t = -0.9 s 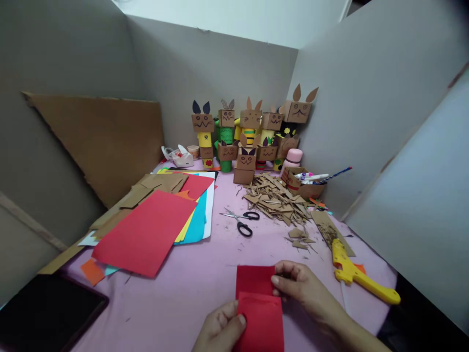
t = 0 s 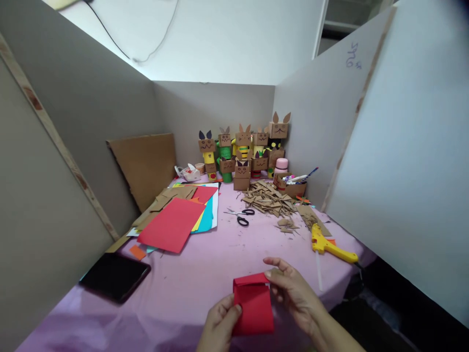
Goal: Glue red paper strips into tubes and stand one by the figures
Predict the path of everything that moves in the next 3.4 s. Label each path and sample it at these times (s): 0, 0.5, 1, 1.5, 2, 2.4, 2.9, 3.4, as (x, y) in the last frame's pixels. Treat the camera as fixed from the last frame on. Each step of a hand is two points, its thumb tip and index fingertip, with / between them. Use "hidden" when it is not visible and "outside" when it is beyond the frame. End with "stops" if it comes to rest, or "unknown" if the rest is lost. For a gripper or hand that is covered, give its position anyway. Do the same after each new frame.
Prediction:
red paper strip tube: (252, 304) (253, 303) (254, 305) (255, 306) (252, 304) (255, 307) (252, 307) (256, 313)
left hand: (247, 302)/(254, 293) (247, 302)/(254, 288) (249, 303)/(254, 288) (248, 300)/(253, 288) (244, 292)/(250, 288) (247, 294)/(252, 288) (252, 298)/(253, 296) (233, 293)/(225, 280)
right hand: (264, 270)/(265, 262) (265, 276)/(266, 262) (264, 280)/(268, 267) (265, 281)/(269, 269) (277, 275)/(267, 277) (267, 290)/(265, 309) (268, 309)/(258, 315) (274, 310)/(266, 313)

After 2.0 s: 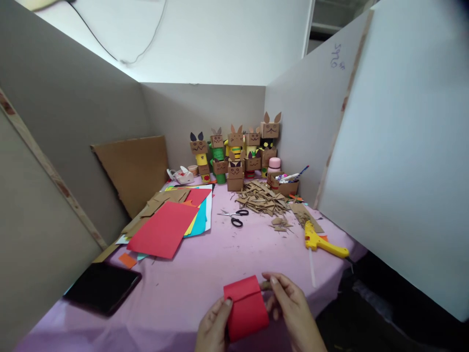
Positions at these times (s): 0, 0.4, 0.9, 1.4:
red paper strip tube: (245, 307) (249, 310) (246, 311) (249, 316)
left hand: (237, 296)/(244, 290) (240, 298)/(246, 291) (245, 301)/(247, 299) (225, 297)/(219, 285)
right hand: (269, 276)/(261, 278) (260, 292)/(259, 311) (262, 311)/(253, 318) (267, 312)/(260, 316)

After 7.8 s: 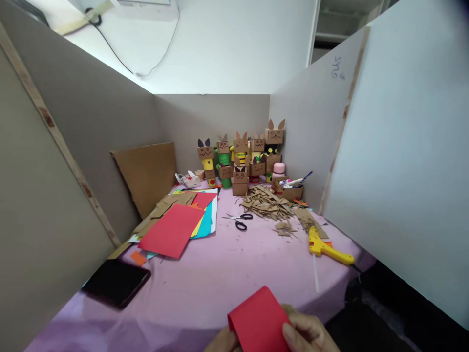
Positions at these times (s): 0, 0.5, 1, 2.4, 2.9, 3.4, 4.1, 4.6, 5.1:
red paper strip tube: hidden hidden (245, 255) hidden hidden (229, 257) (228, 258) hidden hidden
cardboard cat head with dark ears: (240, 176) (240, 176) (240, 176) (240, 176) (237, 173) (238, 191) (245, 236) (234, 242) (235, 243)

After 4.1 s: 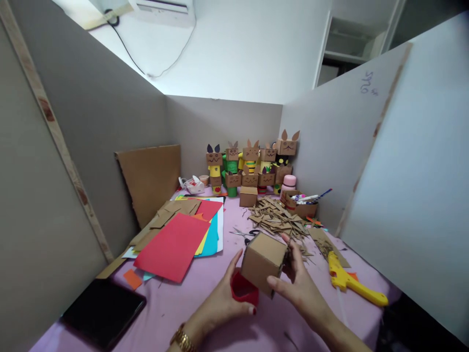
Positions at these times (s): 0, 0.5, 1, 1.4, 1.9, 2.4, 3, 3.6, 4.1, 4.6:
red paper strip tube: (244, 288) hidden hidden hidden hidden (250, 288) (252, 293) (255, 298) (256, 294) (257, 290)
cardboard cat head with dark ears: (265, 262) (252, 269) (253, 270) (250, 269) (251, 270) (269, 261) (255, 272) (245, 265) (255, 267) (284, 263)
right hand: (270, 275)/(285, 234) (250, 302)/(272, 243) (254, 310)/(281, 248) (254, 309)/(276, 248) (257, 308)/(276, 247) (274, 282)/(290, 242) (256, 304)/(278, 248) (281, 292)/(289, 261) (263, 299)/(287, 251) (286, 282)/(295, 250)

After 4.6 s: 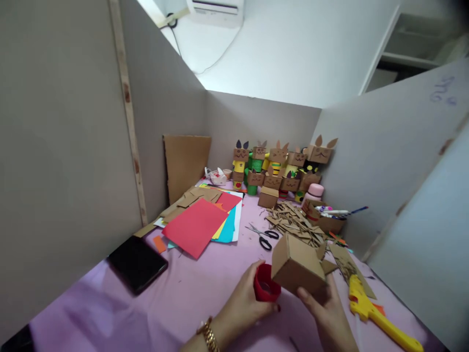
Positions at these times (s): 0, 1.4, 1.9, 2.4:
red paper strip tube: (267, 284) hidden (263, 290) (265, 268)
cardboard cat head with dark ears: (298, 266) (271, 269) (255, 257) (249, 229)
left hand: (279, 314)/(270, 263) (273, 294)/(255, 248) (264, 286)/(260, 258) (261, 257)/(254, 234)
right hand: (300, 283)/(313, 257) (280, 301)/(298, 262) (287, 311)/(298, 269) (287, 308)/(298, 267)

